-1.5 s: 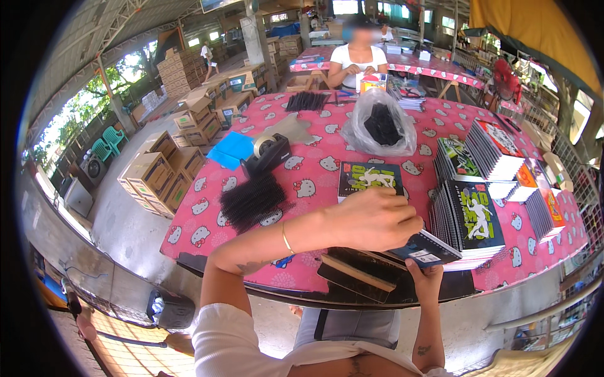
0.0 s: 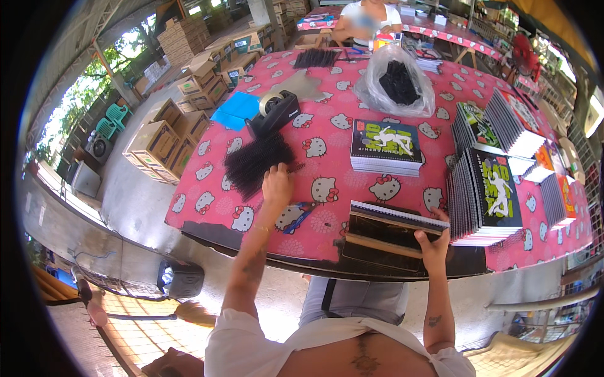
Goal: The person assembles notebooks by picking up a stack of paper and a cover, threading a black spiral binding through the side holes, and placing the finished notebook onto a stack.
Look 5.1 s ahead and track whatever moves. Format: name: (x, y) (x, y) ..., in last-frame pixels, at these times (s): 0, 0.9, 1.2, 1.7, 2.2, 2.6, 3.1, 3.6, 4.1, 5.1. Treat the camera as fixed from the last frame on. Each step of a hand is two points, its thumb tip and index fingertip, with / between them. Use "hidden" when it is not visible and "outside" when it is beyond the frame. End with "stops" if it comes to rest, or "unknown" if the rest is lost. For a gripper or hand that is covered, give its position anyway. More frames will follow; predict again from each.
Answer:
dark badminton-cover notebook: (398, 221) (401, 219) (402, 219) (404, 218) (404, 217) (403, 217) (404, 218) (401, 219) (399, 219) (382, 218)
black spiral binding coil: (283, 171) (329, 203) (333, 203) (340, 200) (352, 198) (363, 196) (378, 205) (387, 208) stops
left hand: (295, 173)/(291, 163) (346, 206)/(345, 199) (349, 208)/(349, 201) (351, 201)/(350, 189) (351, 210)/(353, 197) (375, 226)/(365, 191) (377, 224)/(369, 181) (388, 238)/(387, 196) (389, 253)/(394, 218) (405, 258)/(405, 216)
right hand: (415, 232)/(436, 208) (363, 205)/(366, 203) (364, 205)/(368, 204) (364, 208)/(366, 205) (373, 209)/(373, 202) (387, 211)/(388, 209) (413, 224)/(408, 210) (409, 220)/(404, 207) (426, 226)/(441, 199) (410, 227)/(414, 218)

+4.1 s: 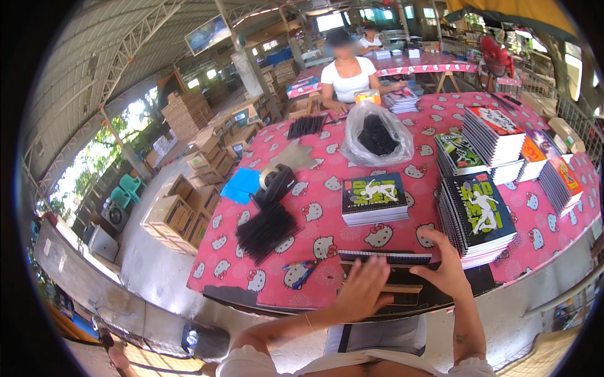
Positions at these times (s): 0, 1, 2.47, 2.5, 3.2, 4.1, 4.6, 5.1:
dark badminton-cover notebook: (385, 259) (374, 261) (378, 255) (378, 255) (489, 214) (484, 203) stops
dark badminton-cover notebook: (374, 192) (374, 192) (374, 192) (374, 192) (374, 192) (377, 193) (400, 219) (388, 255)
black spiral binding coil: (373, 254) (369, 252) (376, 249) (376, 249) (521, 206) (507, 199) stops
left hand: (389, 292)/(386, 259) (404, 293)/(395, 255) (404, 258)/(401, 252) (404, 258)/(401, 252) (510, 199)/(519, 161) (367, 213)/(370, 207) (379, 191)/(387, 184) (372, 255)/(385, 244)
right hand: (414, 260)/(420, 232) (403, 264)/(406, 255) (420, 254)/(416, 250) (419, 256)/(416, 252) (495, 238)/(505, 197) (455, 233)/(467, 208) (422, 242)/(436, 218) (408, 270)/(423, 246)

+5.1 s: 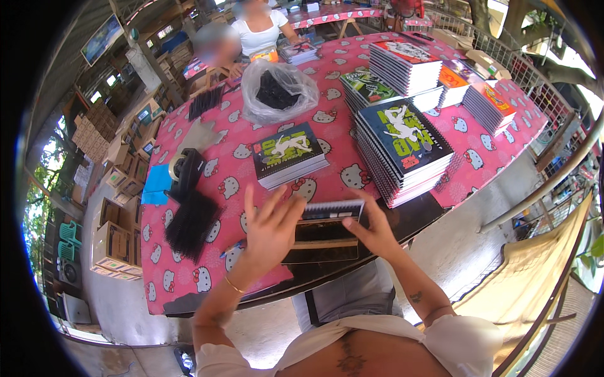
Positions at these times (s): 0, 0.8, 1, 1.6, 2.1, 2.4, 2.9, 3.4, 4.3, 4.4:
dark badminton-cover notebook: (316, 213) (309, 221) (321, 218) (319, 218) (320, 214) (324, 210) (321, 216) (329, 211) (323, 219) (327, 212)
black spiral binding coil: hidden (200, 213) (252, 228) (267, 223) (276, 213) (287, 208) (296, 218) (306, 207) (310, 212) (320, 207)
left hand: (299, 218)/(308, 202) (209, 214)/(204, 208) (264, 224)/(261, 215) (276, 220)/(270, 210) (287, 214)/(281, 205) (292, 215)/(281, 197) (325, 248)/(293, 219) (320, 224)/(293, 188) (336, 243)/(321, 209) (330, 218)/(306, 182)
right hand: (344, 221)/(351, 192) (351, 216)/(360, 185) (293, 222)/(287, 213) (291, 220)/(291, 214) (314, 212)/(310, 207) (311, 209)/(308, 206) (322, 208)/(315, 200) (332, 210)/(321, 202) (342, 213)/(342, 203) (340, 214)/(341, 204)

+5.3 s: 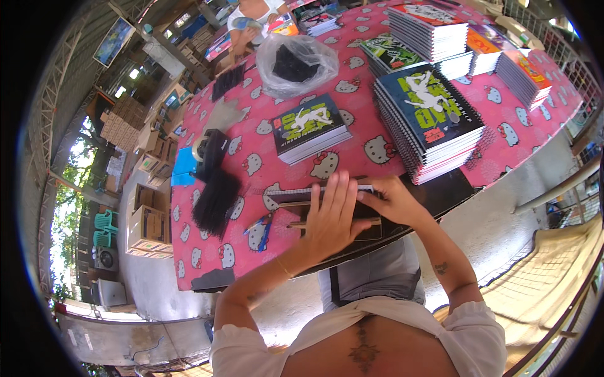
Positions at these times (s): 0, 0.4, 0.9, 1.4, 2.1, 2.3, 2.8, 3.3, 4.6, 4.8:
dark badminton-cover notebook: (321, 198) (326, 192) (321, 194) (323, 198) (436, 105) stops
dark badminton-cover notebook: (309, 123) (309, 123) (309, 123) (309, 123) (309, 123) (309, 123) (331, 139) (359, 183) (342, 190) (350, 185)
black spiral binding coil: (319, 190) (322, 185) (320, 186) (323, 193) (405, 115) stops
black spiral binding coil: hidden hidden hidden hidden hidden hidden hidden hidden (236, 197) (268, 208)
left hand: (368, 214)/(346, 172) (380, 208)/(357, 167) (363, 191)/(357, 183) (354, 196)/(353, 186) (413, 138)/(432, 128) (378, 128)/(388, 113) (287, 139)/(293, 122) (322, 194)/(325, 173) (244, 189)/(240, 178) (276, 207)/(274, 196)
right hand: (359, 194)/(352, 181) (366, 193)/(360, 186) (378, 179)/(374, 174) (368, 184)/(370, 177) (472, 137)/(475, 112) (498, 141)/(507, 116) (371, 174)/(380, 139) (370, 196)/(375, 173) (311, 215)/(300, 193) (300, 199)/(295, 191)

